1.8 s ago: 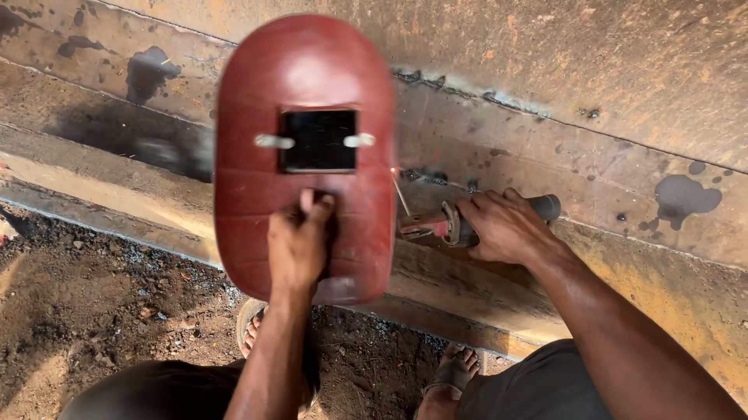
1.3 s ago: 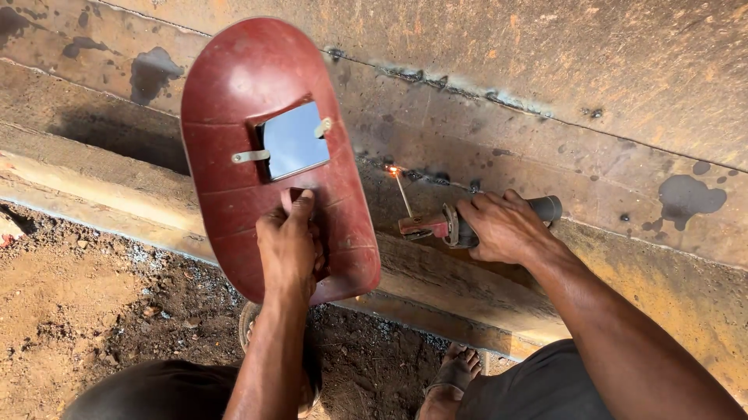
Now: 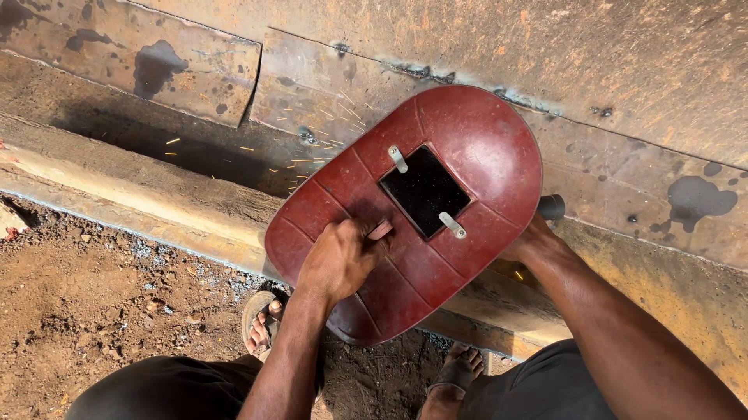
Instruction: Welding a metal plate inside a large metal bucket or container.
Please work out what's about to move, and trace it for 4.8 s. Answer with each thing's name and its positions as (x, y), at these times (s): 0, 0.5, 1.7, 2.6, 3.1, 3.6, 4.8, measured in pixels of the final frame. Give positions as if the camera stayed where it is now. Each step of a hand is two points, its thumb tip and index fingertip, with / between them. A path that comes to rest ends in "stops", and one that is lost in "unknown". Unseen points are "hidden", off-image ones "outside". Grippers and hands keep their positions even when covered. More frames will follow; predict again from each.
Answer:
red handheld welding shield: (404, 215) (405, 214) (361, 175) (326, 159) (405, 206) (406, 213) (286, 152)
electrode holder with welding rod: (550, 208) (551, 208) (475, 221) (475, 219) (554, 208) (554, 208) (478, 218)
left hand: (382, 245)/(369, 248) (386, 244)/(378, 240) (365, 214)/(358, 220) (335, 200)/(337, 221) (389, 232)/(386, 232) (387, 241)/(380, 242) (315, 190)/(318, 211)
right hand: (463, 237)/(465, 218) (461, 235)/(463, 218) (476, 253)/(466, 199) (481, 254)/(470, 202) (459, 241)/(464, 221) (462, 237)/(466, 222) (484, 252)/(474, 196)

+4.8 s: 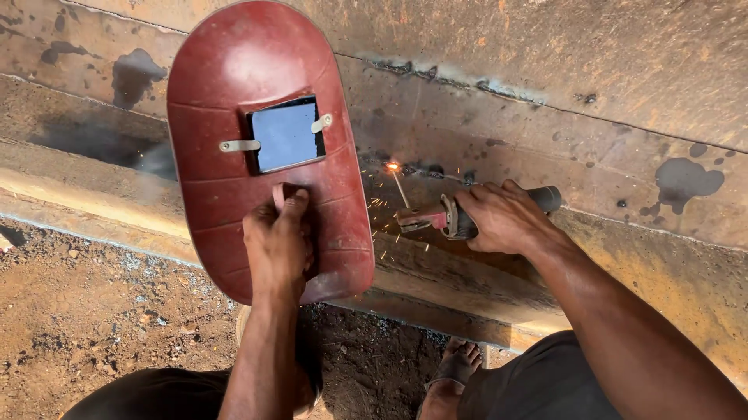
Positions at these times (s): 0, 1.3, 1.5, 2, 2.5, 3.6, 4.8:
red handheld welding shield: (271, 156) (391, 215) (392, 216) (390, 216) (393, 217) (296, 152) (406, 217)
electrode holder with welding rod: (467, 215) (542, 203) (541, 203) (540, 201) (541, 202) (466, 210) (552, 204)
left hand: (302, 194)/(306, 214) (376, 242)/(361, 249) (378, 240)/(364, 250) (377, 240)/(367, 254) (380, 241)/(369, 252) (315, 194)/(318, 218) (387, 247)/(377, 254)
right hand: (475, 248)/(463, 193) (458, 233)/(464, 219) (459, 234)/(464, 218) (459, 238)/(464, 220) (449, 232)/(456, 211) (472, 245)/(462, 197) (481, 267)/(475, 234)

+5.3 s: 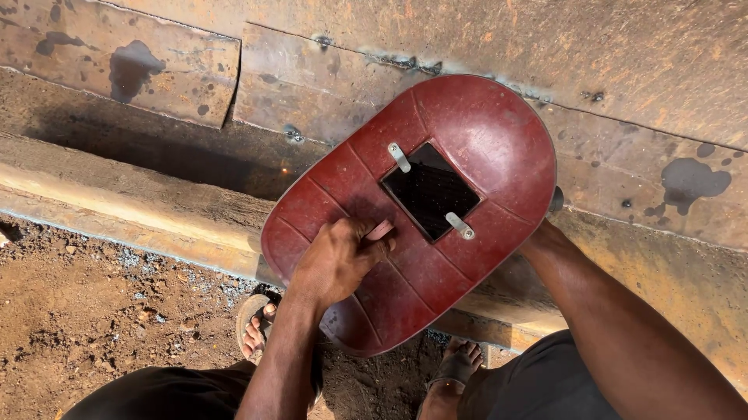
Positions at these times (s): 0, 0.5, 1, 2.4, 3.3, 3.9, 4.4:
red handheld welding shield: (409, 215) (411, 213) (296, 149) (408, 215) (406, 214) (392, 196) (105, 121)
electrode holder with welding rod: (557, 198) (559, 199) (478, 204) (559, 196) (558, 196) (558, 196) (548, 166)
left hand: (390, 246)/(389, 243) (395, 238)/(383, 253) (319, 191)/(320, 219) (392, 241)/(377, 254) (391, 240)/(377, 250) (379, 233)/(374, 239) (156, 147)/(158, 159)
right hand: (488, 260)/(481, 221) (467, 246)/(462, 198) (487, 237)/(475, 192) (474, 239)/(471, 202) (460, 228)/(464, 195) (464, 218)/(472, 178) (526, 203)/(558, 166)

